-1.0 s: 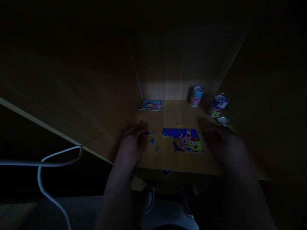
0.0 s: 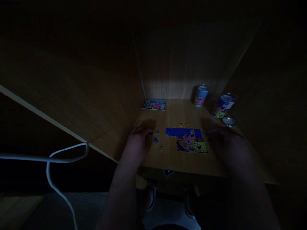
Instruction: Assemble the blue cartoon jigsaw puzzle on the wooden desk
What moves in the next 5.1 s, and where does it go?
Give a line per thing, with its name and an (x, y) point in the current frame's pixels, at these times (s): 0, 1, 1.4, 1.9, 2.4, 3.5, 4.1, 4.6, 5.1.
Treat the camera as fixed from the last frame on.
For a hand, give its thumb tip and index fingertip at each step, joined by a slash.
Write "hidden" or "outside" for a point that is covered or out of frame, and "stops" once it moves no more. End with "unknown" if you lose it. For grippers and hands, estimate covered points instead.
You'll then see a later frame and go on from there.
blue and yellow puzzle piece: (156, 140) (156, 140) (156, 140) (156, 140) (156, 140) (156, 140) (166, 138) (159, 139) hidden
left hand: (147, 137)/(154, 133) (145, 138)/(148, 136) (136, 155)/(142, 156) (140, 158)/(148, 156) (143, 155)/(149, 151) (146, 136)/(147, 137) (164, 139)/(167, 138) (152, 138)/(155, 136) (160, 149)/(162, 149)
right hand: (216, 135)/(209, 133) (215, 134)/(209, 133) (215, 134)/(209, 134) (214, 135)/(209, 134) (213, 136)/(209, 135) (224, 136)/(219, 131) (218, 132)/(214, 131) stops

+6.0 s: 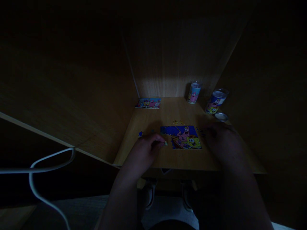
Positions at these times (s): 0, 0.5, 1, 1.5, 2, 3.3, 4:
green and blue puzzle piece: (165, 143) (163, 138) (161, 136) stops
left hand: (162, 144)/(165, 145) (160, 140)/(165, 137) (159, 138)/(162, 132) (159, 137)/(161, 134) (160, 138)/(163, 133) (159, 140)/(161, 131) (160, 140)/(163, 137)

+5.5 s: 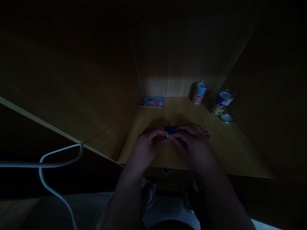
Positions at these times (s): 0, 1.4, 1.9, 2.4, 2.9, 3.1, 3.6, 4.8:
left hand: (168, 140)/(168, 136) (166, 139)/(169, 134) (165, 138)/(167, 137) (137, 139)/(149, 129) (136, 140)/(148, 131) (133, 141)/(144, 129) (140, 138)/(148, 134) (156, 140)/(158, 138)
right hand: (174, 139)/(173, 138) (176, 140)/(170, 134) (175, 139)/(170, 135) (179, 136)/(173, 130) (184, 134)/(178, 131) (184, 134)/(179, 131) (210, 131)/(204, 125) (229, 131)/(224, 127)

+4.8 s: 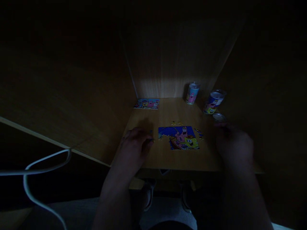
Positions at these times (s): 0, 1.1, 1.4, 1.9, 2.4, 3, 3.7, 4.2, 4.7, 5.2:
blue and yellow puzzle piece: (152, 140) (153, 141) (153, 141) (156, 138) (158, 134) (161, 140) (153, 143) (151, 144) stops
yellow patterned puzzle piece: (197, 130) (197, 130) (197, 130) (197, 130) (197, 130) (196, 128) (198, 127) (176, 133) (175, 136) (205, 128)
left hand: (150, 142)/(152, 140) (150, 143)/(153, 142) (150, 143)/(153, 142) (154, 141)/(157, 138) (155, 138)/(155, 134) (158, 144)/(161, 140) (150, 145)/(153, 144) (146, 145)/(150, 145) (147, 145)/(151, 145) (125, 148)/(132, 143)
right hand: (220, 130)/(215, 126) (211, 129)/(205, 127) (210, 129)/(205, 127) (214, 130)/(208, 126) (206, 129)/(203, 128) (200, 131)/(200, 131) (202, 130)/(200, 130) (179, 139)/(178, 136) (177, 142)/(179, 138) (210, 131)/(209, 131)

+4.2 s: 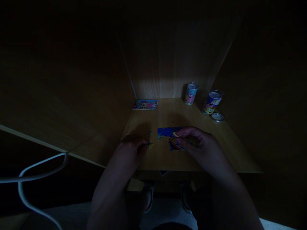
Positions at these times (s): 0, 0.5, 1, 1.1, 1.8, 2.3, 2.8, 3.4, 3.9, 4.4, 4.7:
yellow patterned puzzle piece: (175, 134) (174, 137) (203, 128) hidden hidden hidden hidden (203, 129) stops
left hand: (145, 146)/(149, 146) (147, 146)/(150, 146) (124, 150)/(131, 145) (130, 149)/(134, 145) (142, 145)/(146, 142) (144, 145)/(147, 143) (141, 143)/(143, 141) (148, 138)/(150, 134) (148, 140)/(149, 138) (146, 138)/(149, 136) (145, 138)/(149, 136)
right hand: (178, 140)/(177, 137) (176, 143)/(178, 139) (209, 131)/(209, 131) (207, 131)/(208, 131) (206, 130)/(207, 130) (206, 130)/(206, 130) (205, 130)/(206, 130) (218, 133)/(216, 132) (206, 137)/(200, 134) (205, 137)/(203, 135) (198, 130)/(196, 128)

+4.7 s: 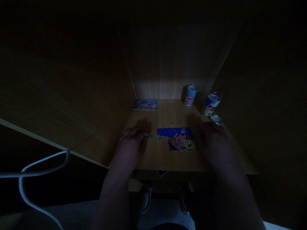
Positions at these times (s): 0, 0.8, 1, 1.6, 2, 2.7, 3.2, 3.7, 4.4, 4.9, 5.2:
light blue patterned puzzle piece: (150, 137) (151, 137) (158, 137) hidden hidden hidden hidden hidden hidden hidden hidden
yellow puzzle piece: (178, 125) hidden hidden hidden hidden (160, 147) (156, 143) (158, 142) (156, 141) stops
left hand: (145, 138)/(149, 137) (147, 138)/(150, 136) (157, 141)/(162, 138) (174, 151)/(177, 142) (166, 142)/(167, 131) (151, 139)/(155, 138) (156, 149)/(154, 144) (157, 146)/(158, 143) (155, 145)/(155, 142) stops
right hand: (197, 131)/(195, 129) (178, 135)/(177, 127) (178, 135)/(176, 127) (187, 128)/(187, 131) (186, 120)/(187, 121) (163, 145)/(155, 146) (181, 141)/(179, 136) (175, 142)/(173, 138) stops

